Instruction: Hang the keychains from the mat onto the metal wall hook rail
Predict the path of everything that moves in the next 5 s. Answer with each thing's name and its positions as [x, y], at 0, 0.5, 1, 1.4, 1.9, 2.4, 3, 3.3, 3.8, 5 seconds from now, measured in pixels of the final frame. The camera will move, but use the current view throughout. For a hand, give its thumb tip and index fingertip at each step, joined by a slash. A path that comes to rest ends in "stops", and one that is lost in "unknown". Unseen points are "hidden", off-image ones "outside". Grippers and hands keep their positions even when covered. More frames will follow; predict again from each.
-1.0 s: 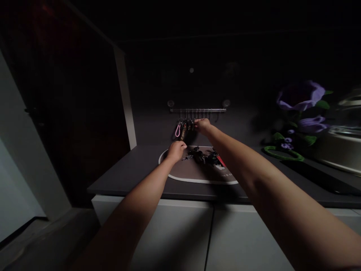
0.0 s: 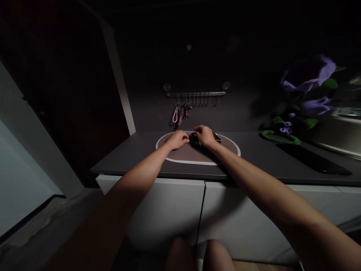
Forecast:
small key ring with silver key: hidden hidden [187, 139] [188, 136] [187, 132] [188, 132] [195, 126] [196, 113] stops
left hand: [189, 140]/[189, 140] [186, 140]/[188, 141] [186, 137]/[186, 139] [186, 131]/[186, 131] [186, 128]/[185, 128] [188, 128]/[187, 128] [184, 130]/[186, 132] stops
right hand: [196, 131]/[193, 130] [193, 135]/[190, 135] [192, 136]/[190, 136] [192, 135]/[189, 133] [188, 130]/[188, 129] [189, 128]/[191, 129] [194, 121]/[197, 122] [196, 109]/[198, 111] [196, 103]/[196, 102] [196, 107]/[195, 107]

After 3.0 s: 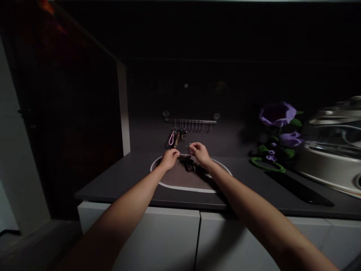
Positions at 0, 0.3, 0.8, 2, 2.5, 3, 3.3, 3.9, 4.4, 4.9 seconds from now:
small key ring with silver key: [189, 150] [190, 138] [189, 134] stops
key ring with black-headed key: hidden hidden hidden hidden hidden hidden [181, 162] [181, 160] [183, 155] [184, 155]
right hand: [188, 145]/[191, 146] [190, 134]/[192, 136] [190, 129]/[190, 128] [190, 132]/[189, 132] [191, 135]/[191, 133] [191, 156]/[188, 154] [190, 159]/[187, 159] [188, 160]/[186, 159] [186, 154]/[185, 152] [186, 153]/[184, 153]

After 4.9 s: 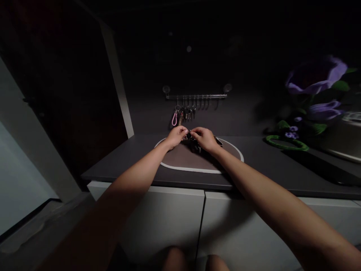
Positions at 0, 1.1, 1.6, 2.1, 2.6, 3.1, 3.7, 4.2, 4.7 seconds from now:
key ring with black-headed key: [189, 135] [199, 112] stops
left hand: [188, 132]/[188, 133] [187, 133]/[189, 136] [187, 134]/[189, 137] [187, 133]/[189, 136] [186, 133]/[188, 136] [187, 134]/[189, 136] [189, 137]/[191, 138] [196, 140]/[194, 140] [194, 143]/[192, 143]
right hand: [191, 133]/[189, 134] [201, 107]/[200, 110] [200, 104]/[199, 106] [200, 108]/[199, 109] [200, 108]/[199, 110] unknown

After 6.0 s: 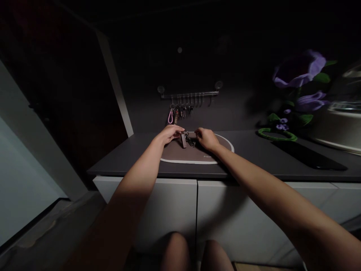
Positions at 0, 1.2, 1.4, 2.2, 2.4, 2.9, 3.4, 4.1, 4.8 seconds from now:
keychain with brown fob: [185, 139] [187, 134] [188, 134] [191, 136] [192, 133] [196, 118] [195, 112] stops
left hand: [184, 130]/[183, 129] [184, 125]/[185, 124] [185, 125]/[185, 125] [191, 129]/[189, 128] [193, 129]/[192, 129] [187, 126]/[188, 126] [185, 127]/[186, 126] stops
right hand: [198, 134]/[195, 133] [193, 130]/[192, 130] [193, 129]/[192, 129] [200, 125]/[199, 125] [200, 122]/[200, 122] [199, 106]/[200, 108] [199, 100]/[199, 102] [198, 100]/[200, 102] [198, 105]/[199, 105]

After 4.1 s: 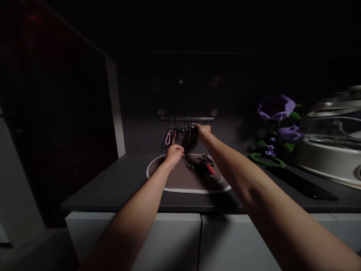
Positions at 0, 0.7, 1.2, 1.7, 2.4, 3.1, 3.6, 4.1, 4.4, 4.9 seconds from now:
key ring with dark keys: [191, 166] [191, 166] [191, 166] [191, 166] [191, 167] [189, 161] [192, 159] [193, 160] stops
left hand: [183, 150]/[185, 150] [182, 151]/[184, 150] [186, 154]/[186, 153] [190, 160]/[193, 159] [191, 162]/[192, 163] [188, 151]/[187, 151] [187, 150]/[187, 149] [188, 151]/[188, 150] stops
right hand: [194, 124]/[196, 126] [194, 128]/[195, 129] [195, 135]/[196, 132] [198, 144]/[197, 142] [201, 156]/[197, 154] [199, 155]/[194, 152] [192, 158]/[192, 155] [192, 157]/[193, 156] [196, 154]/[194, 154] [197, 150]/[196, 151]

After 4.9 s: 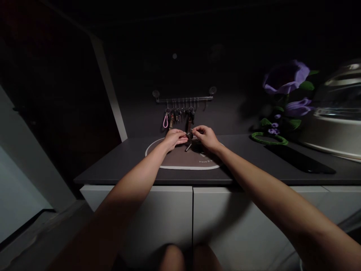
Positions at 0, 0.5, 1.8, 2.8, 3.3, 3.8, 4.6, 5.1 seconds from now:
key ring with dark keys: [190, 140] [194, 135] [196, 114] [195, 117] stops
keychain with dark green fob: [197, 147] [197, 147] [197, 147] [197, 147] [197, 147] [197, 147] [197, 145] [195, 140]
left hand: [186, 133]/[184, 133] [186, 133]/[186, 134] [186, 135]/[186, 138] [187, 135]/[187, 138] [188, 137]/[187, 138] [194, 139]/[196, 137] [200, 150]/[198, 150] [192, 143]/[193, 137]
right hand: [193, 131]/[193, 131] [195, 124]/[196, 126] [198, 103]/[198, 104] [197, 108]/[196, 108] [199, 112]/[199, 111] [208, 128]/[207, 128] [211, 134]/[207, 133] [210, 134]/[206, 133]

